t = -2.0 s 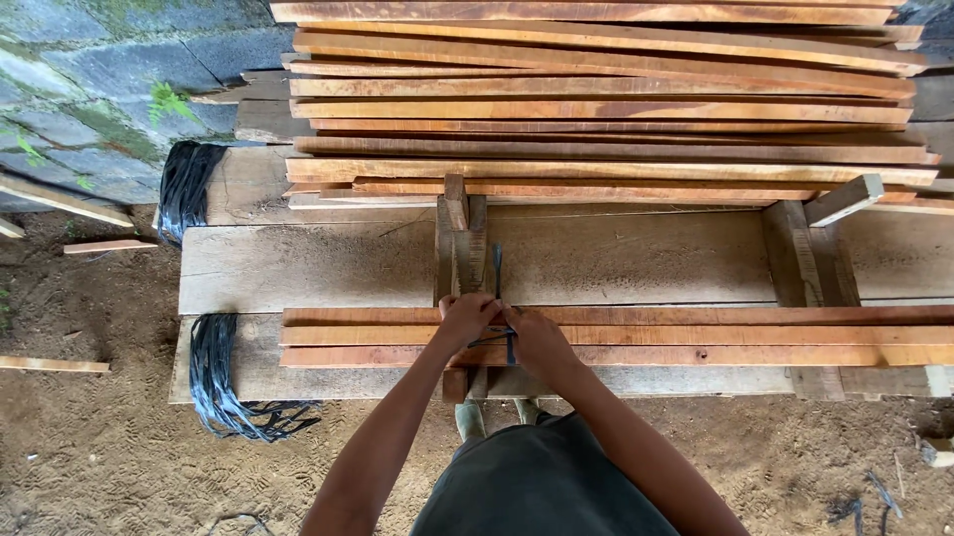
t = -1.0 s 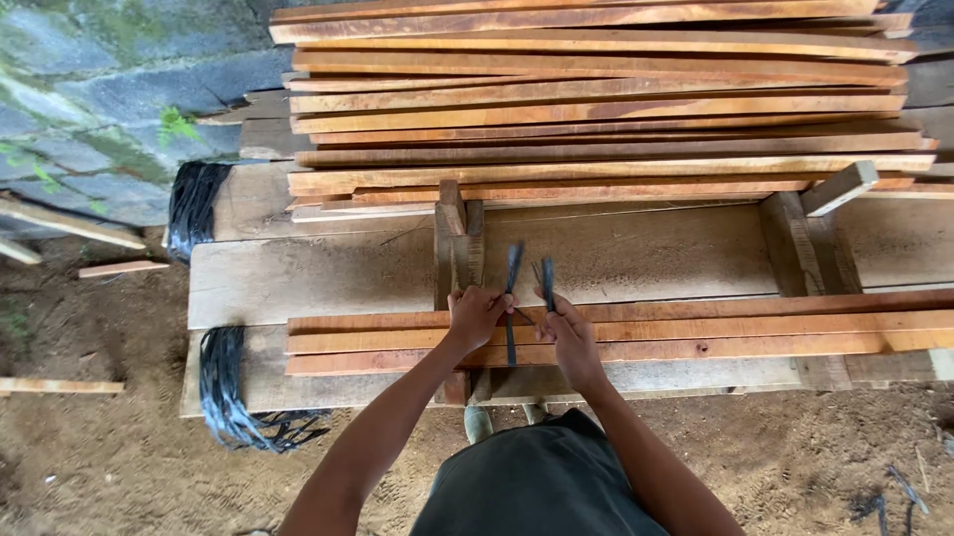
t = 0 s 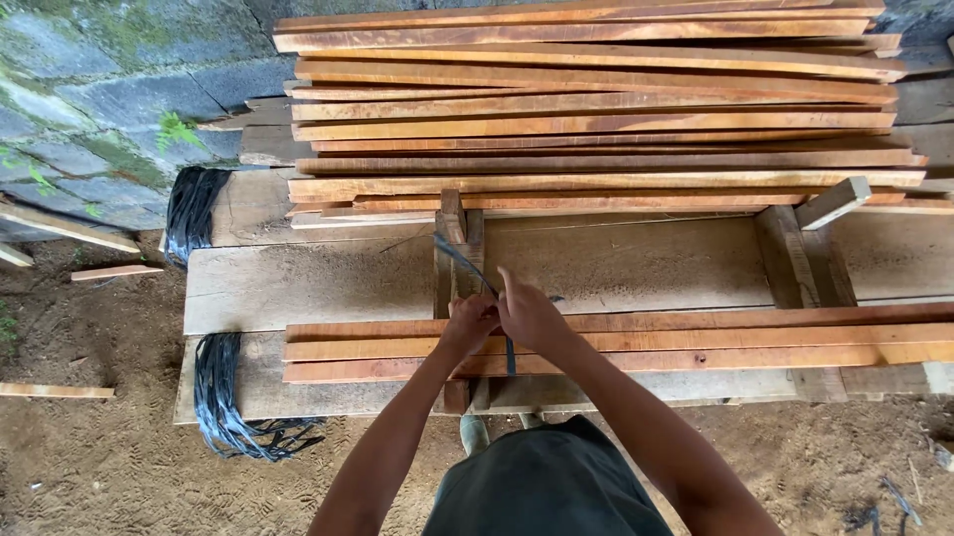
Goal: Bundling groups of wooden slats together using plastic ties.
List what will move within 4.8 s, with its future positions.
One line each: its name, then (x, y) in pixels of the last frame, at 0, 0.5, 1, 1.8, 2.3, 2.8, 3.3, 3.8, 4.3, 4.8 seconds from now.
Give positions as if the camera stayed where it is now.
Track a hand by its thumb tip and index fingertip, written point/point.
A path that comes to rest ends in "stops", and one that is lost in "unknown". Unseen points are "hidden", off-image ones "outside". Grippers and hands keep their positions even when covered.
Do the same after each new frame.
left hand: (505, 315)/(500, 318) (503, 311)/(498, 315) (497, 319)/(487, 305) (502, 314)/(492, 308) (493, 316)/(486, 299) (508, 332)/(492, 320) (498, 321)/(494, 322) (497, 330)/(488, 331) (495, 303)/(494, 312) (502, 319)/(493, 337)
right hand: (502, 295)/(500, 266) (507, 322)/(504, 308) (508, 318)/(504, 312) (504, 317)/(506, 316) (502, 317)/(500, 316) (504, 312)/(507, 314) (505, 309)/(512, 308) (504, 302)/(506, 301) (507, 291)/(516, 295) (482, 282)/(494, 285)

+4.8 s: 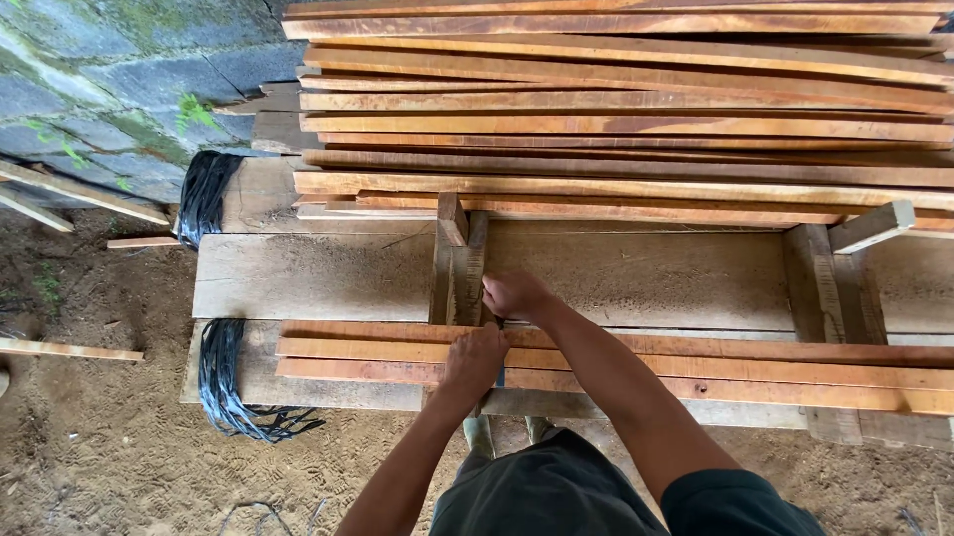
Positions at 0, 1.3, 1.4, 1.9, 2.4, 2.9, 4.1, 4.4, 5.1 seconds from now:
bundle of wooden slats: (656, 365) (656, 378) (656, 376) (659, 366) (658, 364) (668, 393) (666, 380) stops
black plastic tie: (499, 326) (509, 361) stops
black plastic tie: hidden hidden hidden hidden hidden hidden hidden (200, 371) (149, 424)
left hand: (502, 332)/(493, 349) (421, 329)/(411, 339) (420, 329)/(410, 339) (423, 323)/(416, 330) (414, 365)/(394, 330) (340, 390)/(353, 358) (253, 362)/(254, 364) (207, 364)/(217, 365) (141, 416)/(149, 416)
right hand: (485, 290)/(499, 292) (514, 331)/(534, 348) (514, 333)/(535, 349) (521, 325)/(540, 337) (516, 342)/(539, 314) (408, 362)/(442, 326) (399, 372)/(439, 346) (399, 372)/(438, 347) (363, 384)/(389, 356)

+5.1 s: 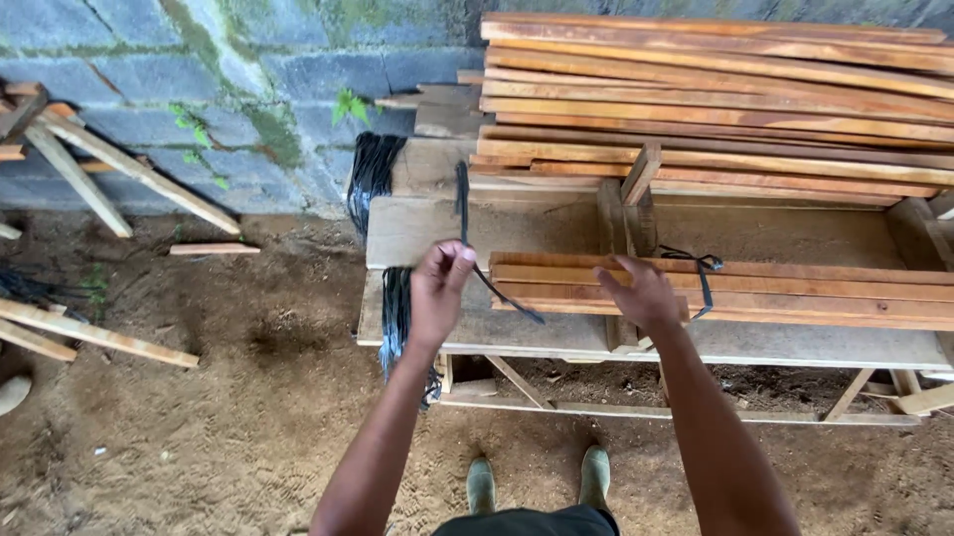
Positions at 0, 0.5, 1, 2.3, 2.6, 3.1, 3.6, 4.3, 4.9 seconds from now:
black plastic tie: (471, 262) (568, 276) (683, 259) (776, 204) (856, 190) outside outside outside (949, 278)
left hand: (471, 251)/(470, 256) (547, 264)/(545, 269) (634, 246)/(630, 255) (736, 176)/(743, 188) (746, 147)/(758, 155) (849, 178)/(860, 184) outside (927, 282)/(878, 254) (885, 338)/(874, 278)
right hand: (599, 276)/(610, 261) (614, 293)/(603, 294) (797, 292)/(789, 286) (855, 224)/(860, 209) outside/(948, 212) outside outside outside (931, 268)/(923, 275)

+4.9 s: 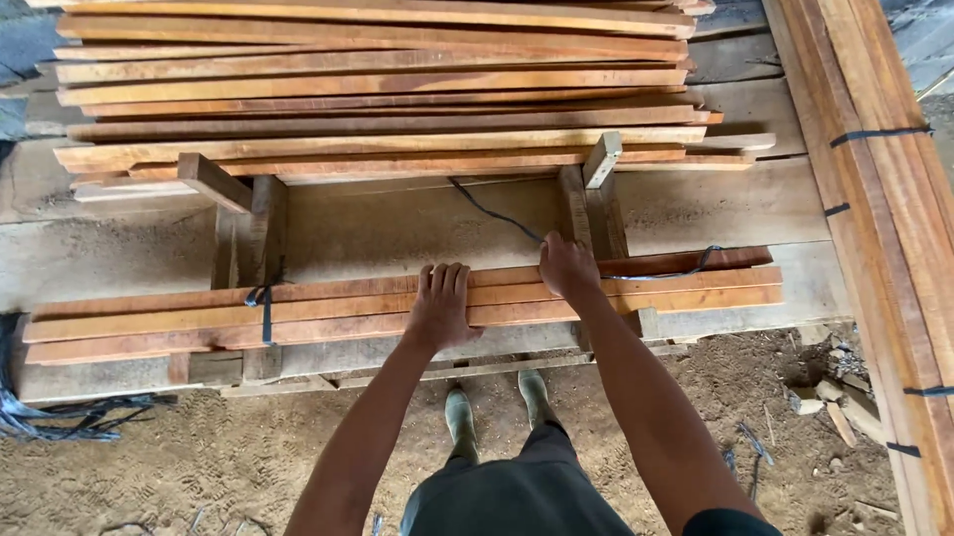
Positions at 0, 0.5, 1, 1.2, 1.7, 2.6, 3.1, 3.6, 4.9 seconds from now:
black plastic tie: (566, 256) (566, 259) (587, 251) (590, 248) (590, 247) (577, 252) (570, 304) (595, 317) (581, 264)
left hand: (478, 334)/(466, 273) (479, 335)/(474, 271) (543, 332)/(536, 265) (543, 322)/(553, 283) (526, 356)/(541, 337) (561, 346)/(569, 336) (558, 351)/(566, 344) (556, 369)/(575, 348) (570, 255)/(580, 241)
right hand: (545, 249)/(551, 253) (540, 254)/(544, 255) (571, 244)/(570, 248) (572, 244)/(585, 255) (569, 247)/(579, 256) (559, 251)/(576, 264) (580, 283)/(585, 295) (613, 337)/(597, 331) (599, 241)/(593, 240)

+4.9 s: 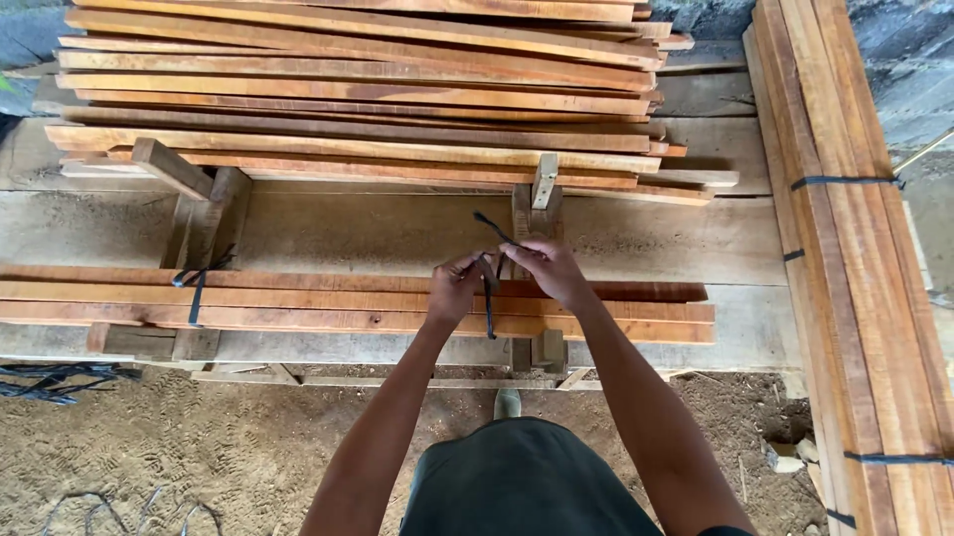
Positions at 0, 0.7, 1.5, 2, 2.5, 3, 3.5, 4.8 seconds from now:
black plastic tie: (493, 275) (500, 255) (505, 270) (494, 274) (502, 277) (495, 269) (489, 272) (501, 273)
left hand: (487, 266)/(496, 253) (501, 264)/(494, 256) (506, 281)/(504, 267) (503, 267)/(501, 266) (502, 263)/(506, 261) (489, 254)/(492, 240) (490, 252)/(484, 270) (487, 258)/(491, 261)
right hand: (509, 254)/(507, 252) (516, 242)/(512, 241) (523, 240)/(522, 252) (515, 265)/(506, 262) (517, 257)/(505, 238) (508, 271)/(496, 251) (523, 249)/(522, 246) (515, 236)/(519, 239)

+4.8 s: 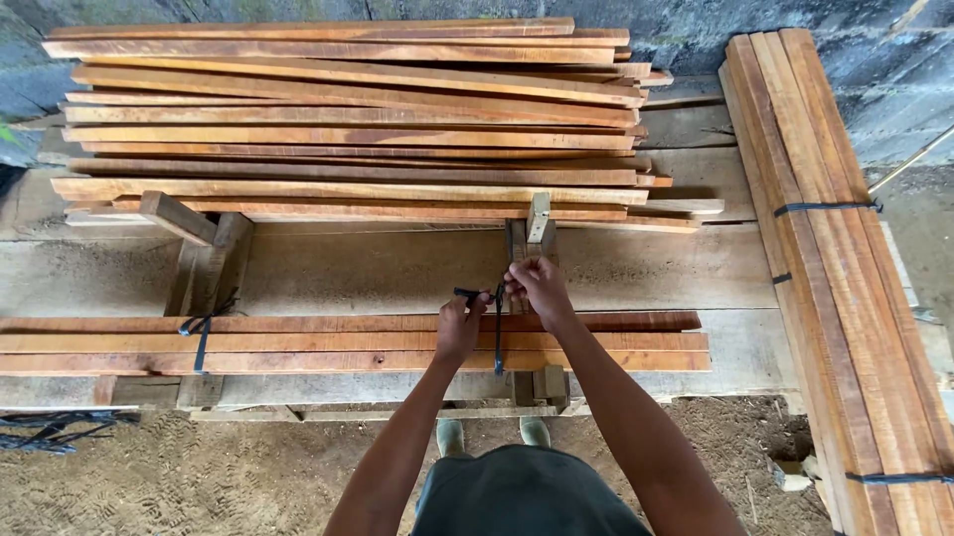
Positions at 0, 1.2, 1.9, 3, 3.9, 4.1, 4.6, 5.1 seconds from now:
black plastic tie: (499, 304) (501, 304) (505, 310) (501, 311) (494, 322) (491, 316) (493, 325) (496, 318)
left hand: (486, 290)/(489, 293) (483, 287)/(480, 300) (492, 293)/(487, 305) (496, 309)/(494, 341) (479, 305)/(482, 331) (467, 300)/(479, 327) (477, 305)/(482, 333) (490, 315)/(485, 342)
right hand: (512, 266)/(516, 269) (511, 262)/(514, 269) (508, 245)/(501, 257) (492, 247)/(497, 267) (462, 284)/(471, 299) (465, 267)/(474, 285) (503, 271)/(510, 283) (482, 276)/(493, 291)

